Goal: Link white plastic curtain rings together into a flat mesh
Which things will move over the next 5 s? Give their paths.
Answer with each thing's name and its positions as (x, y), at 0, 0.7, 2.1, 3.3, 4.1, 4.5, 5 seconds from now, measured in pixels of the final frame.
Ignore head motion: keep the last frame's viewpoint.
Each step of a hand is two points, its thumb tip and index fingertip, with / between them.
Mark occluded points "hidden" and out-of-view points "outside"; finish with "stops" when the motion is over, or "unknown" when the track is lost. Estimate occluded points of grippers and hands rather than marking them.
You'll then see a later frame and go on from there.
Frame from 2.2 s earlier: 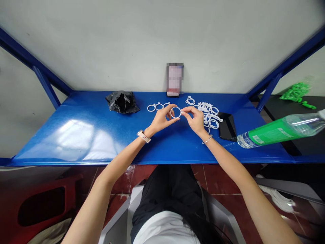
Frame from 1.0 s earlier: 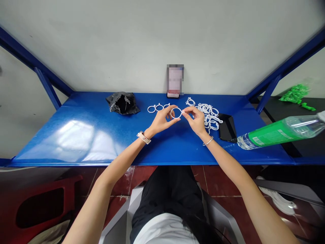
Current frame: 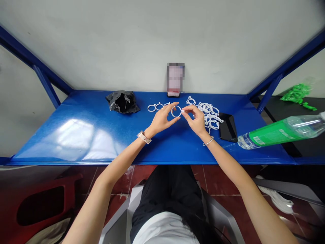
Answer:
white plastic curtain ring: (176, 111) (178, 116) (184, 115) (183, 117) hidden hidden (178, 116)
left hand: (179, 117)/(179, 105) (184, 121)/(182, 111) (178, 114)/(178, 114) (176, 114)/(177, 117) (179, 123)/(179, 124) (178, 124)/(180, 124) (175, 122)/(175, 122)
right hand: (182, 112)/(182, 111) (177, 118)/(175, 115) (178, 118)/(177, 108) (177, 118)/(175, 112) (180, 122)/(171, 114) (180, 122)/(170, 116) (180, 119)/(176, 113)

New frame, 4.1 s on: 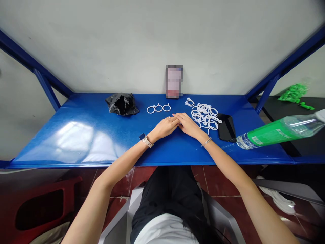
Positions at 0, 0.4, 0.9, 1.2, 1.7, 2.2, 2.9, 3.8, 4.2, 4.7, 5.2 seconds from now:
left hand: (178, 124)/(178, 125) (177, 125)/(179, 125) (175, 123)/(175, 123) (174, 122)/(175, 118) (174, 123)/(179, 118) (175, 120)/(177, 113) (175, 118)/(175, 107) (174, 111)/(172, 120) (173, 110)/(172, 121) (175, 119)/(175, 118) (175, 120)/(173, 120)
right hand: (179, 123)/(170, 115) (179, 123)/(170, 118) (179, 120)/(175, 114) (179, 119)/(176, 116) (183, 116)/(178, 117) (183, 114)/(178, 116) (182, 112)/(180, 103) (177, 114)/(175, 114) (178, 114)/(174, 115) (182, 112)/(178, 114) (182, 113)/(178, 114)

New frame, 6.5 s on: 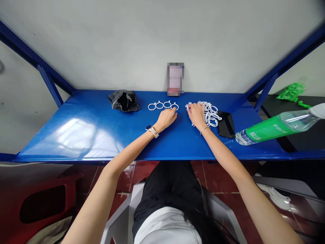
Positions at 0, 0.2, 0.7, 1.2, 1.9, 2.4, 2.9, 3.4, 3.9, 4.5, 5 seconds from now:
white plastic curtain ring: (190, 106) (191, 104) (178, 110) (176, 112) (174, 111) (175, 108) (176, 108) (177, 108) (177, 107) (177, 109) (177, 110)
left hand: (176, 113)/(175, 112) (174, 115)/(175, 115) (178, 111)/(177, 114) (178, 110)/(174, 113) (178, 114)/(176, 109) (175, 113)/(176, 103) (175, 113)/(176, 103) (174, 111)/(176, 108) (177, 106)/(176, 111) (182, 116)/(179, 103) (182, 117)/(179, 105)
right hand: (189, 108)/(187, 109) (189, 106)/(189, 108) (177, 116)/(176, 118) (180, 114)/(179, 114) (180, 110)/(177, 109) (180, 110)/(179, 110) (181, 110)/(180, 110) (182, 109)/(181, 108) (182, 108)/(180, 106) (183, 108)/(180, 107) (183, 109)/(183, 109)

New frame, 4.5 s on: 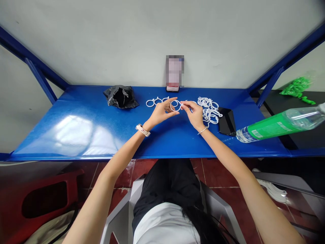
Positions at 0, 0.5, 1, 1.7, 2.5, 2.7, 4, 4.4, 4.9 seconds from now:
left hand: (181, 113)/(178, 99) (181, 114)/(178, 101) (181, 115)/(179, 102) (178, 114)/(178, 103) (175, 112)/(178, 99) (176, 113)/(178, 101) (175, 111)/(178, 98) (180, 110)/(180, 107) (176, 101)/(177, 107)

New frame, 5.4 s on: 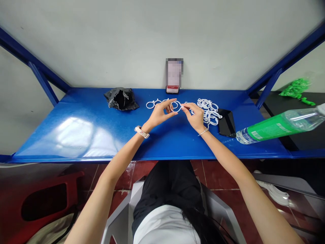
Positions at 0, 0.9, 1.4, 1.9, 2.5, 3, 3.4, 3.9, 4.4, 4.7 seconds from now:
left hand: (180, 113)/(177, 100) (182, 114)/(179, 101) (180, 112)/(177, 103) (176, 103)/(176, 112) (178, 107)/(178, 102) (181, 114)/(178, 102) (182, 116)/(178, 104) stops

